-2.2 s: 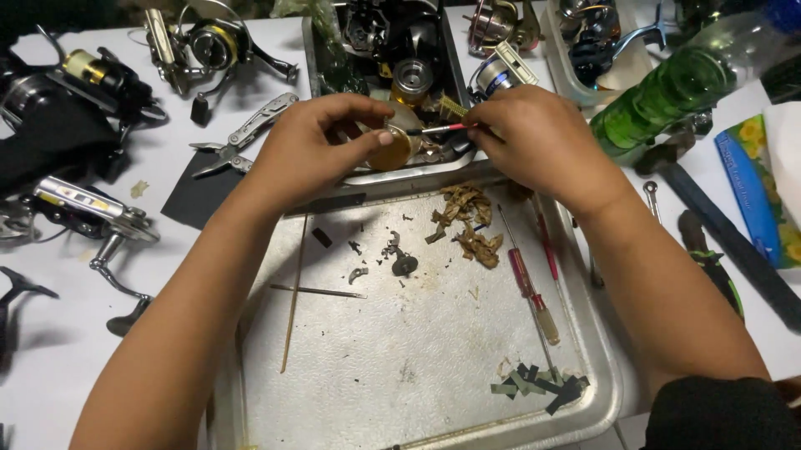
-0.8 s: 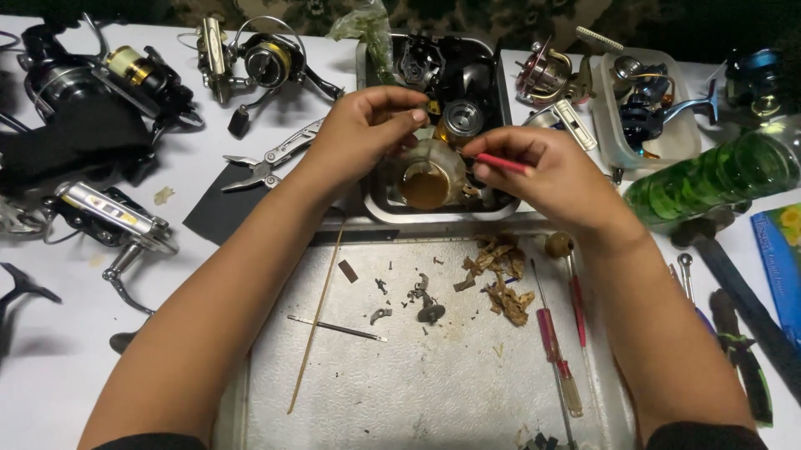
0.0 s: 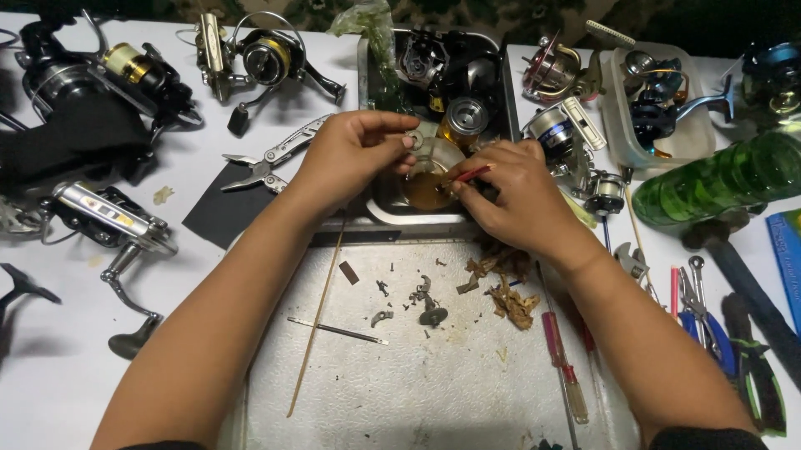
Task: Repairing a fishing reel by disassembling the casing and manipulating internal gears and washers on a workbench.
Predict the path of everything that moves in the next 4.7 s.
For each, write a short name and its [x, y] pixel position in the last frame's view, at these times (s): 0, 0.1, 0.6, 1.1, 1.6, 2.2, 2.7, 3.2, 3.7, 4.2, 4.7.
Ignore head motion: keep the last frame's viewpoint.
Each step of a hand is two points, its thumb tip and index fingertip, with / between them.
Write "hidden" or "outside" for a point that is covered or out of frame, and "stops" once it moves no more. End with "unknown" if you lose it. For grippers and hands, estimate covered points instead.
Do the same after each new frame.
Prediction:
small red-handled brush: [466, 176] [466, 176] [463, 178] [472, 174] [476, 171] [489, 173] [486, 169] [483, 168] [482, 173] stops
small round metal gear: [412, 139] [413, 139] [414, 140] [413, 142] [420, 148] [427, 149] stops
left hand: [408, 145]/[415, 124] [410, 145]/[415, 121] [411, 147]/[420, 124] [407, 151]/[413, 126] [410, 155]/[421, 133] [419, 160]/[425, 128] stops
right hand: [455, 186]/[455, 181] [454, 185]/[454, 179] [454, 185]/[452, 179] [454, 178]/[457, 170] [461, 172]/[463, 163] [468, 172]/[467, 163] [467, 170]/[466, 164] [464, 167]/[461, 160] [465, 173]/[464, 167] stops

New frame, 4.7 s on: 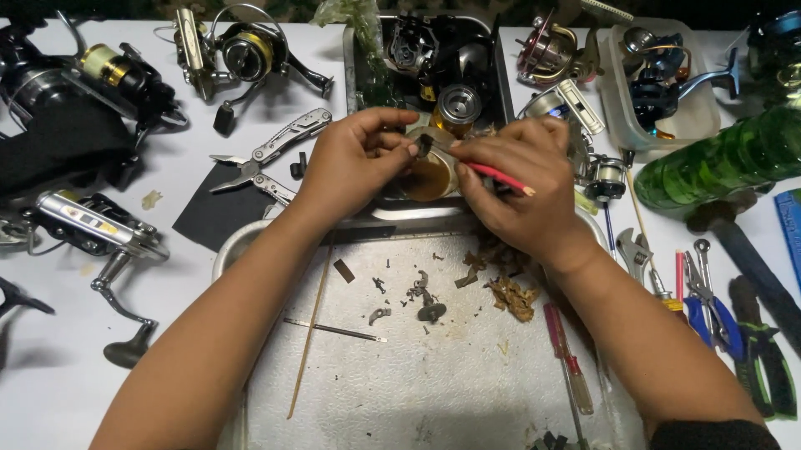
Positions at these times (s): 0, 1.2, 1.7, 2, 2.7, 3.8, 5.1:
left hand: [413, 152]/[418, 117] [414, 154]/[405, 102] [415, 155]/[405, 104] [409, 157]/[407, 107] [406, 154]/[418, 128] [416, 157]/[423, 126] [418, 149]/[426, 128]

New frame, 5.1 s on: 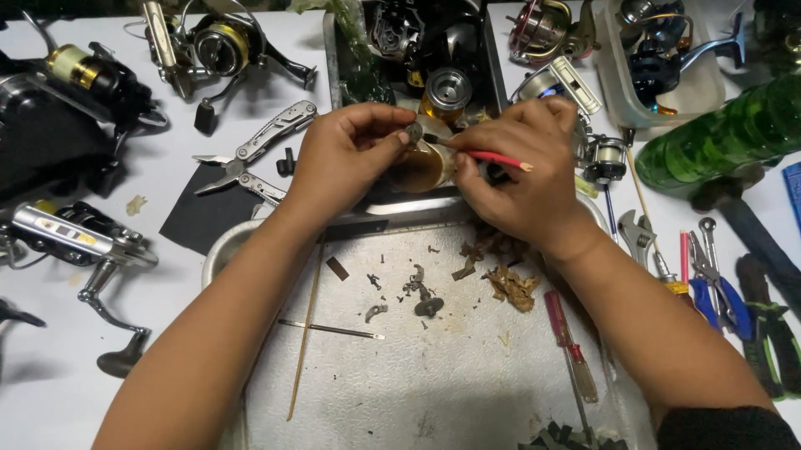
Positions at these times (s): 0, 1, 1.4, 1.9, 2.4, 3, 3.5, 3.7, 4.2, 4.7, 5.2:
small red-handled brush: [477, 154] [470, 164] [475, 160] [482, 154] [483, 155] [481, 157] [493, 144] [480, 155] stops
left hand: [406, 139]/[413, 116] [403, 140]/[409, 116] [402, 138]/[408, 116] [404, 141]/[409, 115] [404, 144]/[414, 120] [409, 151]/[408, 116] [411, 153]/[408, 117] [407, 158]/[410, 123] [409, 166]/[411, 137] [407, 159]/[410, 126] [409, 152]/[407, 112]
right hand: [458, 153]/[455, 151] [450, 164]/[448, 162] [455, 162]/[455, 160] [459, 154]/[457, 151] [460, 154]/[457, 149] [457, 154]/[454, 151] [472, 141]/[466, 137] [456, 156]/[456, 150] [457, 150]/[455, 142] [460, 141]/[459, 137] [462, 147]/[462, 145]

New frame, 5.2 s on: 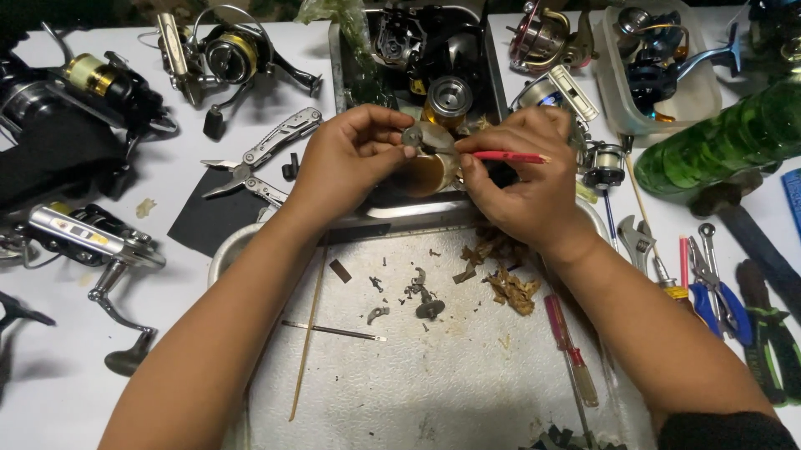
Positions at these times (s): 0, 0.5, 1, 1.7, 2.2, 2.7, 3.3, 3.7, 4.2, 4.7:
small red-handled brush: [483, 155] [489, 145] [494, 146] [484, 159] [484, 158] [484, 154] [461, 158] [459, 160] [489, 152] [496, 154]
left hand: [410, 156]/[409, 119] [411, 159]/[406, 123] [411, 162]/[409, 126] [408, 159]/[409, 124] [409, 158]/[408, 125] [408, 160]/[411, 125] [400, 145]/[415, 125] [409, 157]/[415, 125] [405, 164]/[410, 99] [416, 155]/[409, 97]
right hand: [462, 152]/[462, 150] [468, 142]/[463, 135] [466, 142]/[464, 134] [460, 155]/[461, 153] [461, 154]/[462, 152] [466, 150]/[467, 152] [446, 164]/[450, 161] [449, 165]/[448, 161] [468, 151]/[468, 146] [467, 156]/[467, 150]

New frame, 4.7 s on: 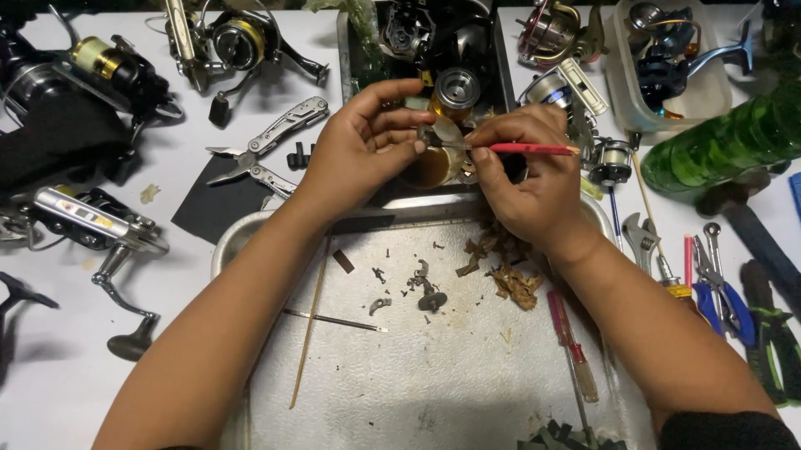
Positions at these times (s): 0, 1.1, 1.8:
small red-handled brush: [506, 148] [498, 140] [488, 144]
left hand: [424, 148]/[419, 88] [422, 135]/[423, 107] [419, 136]/[421, 115]

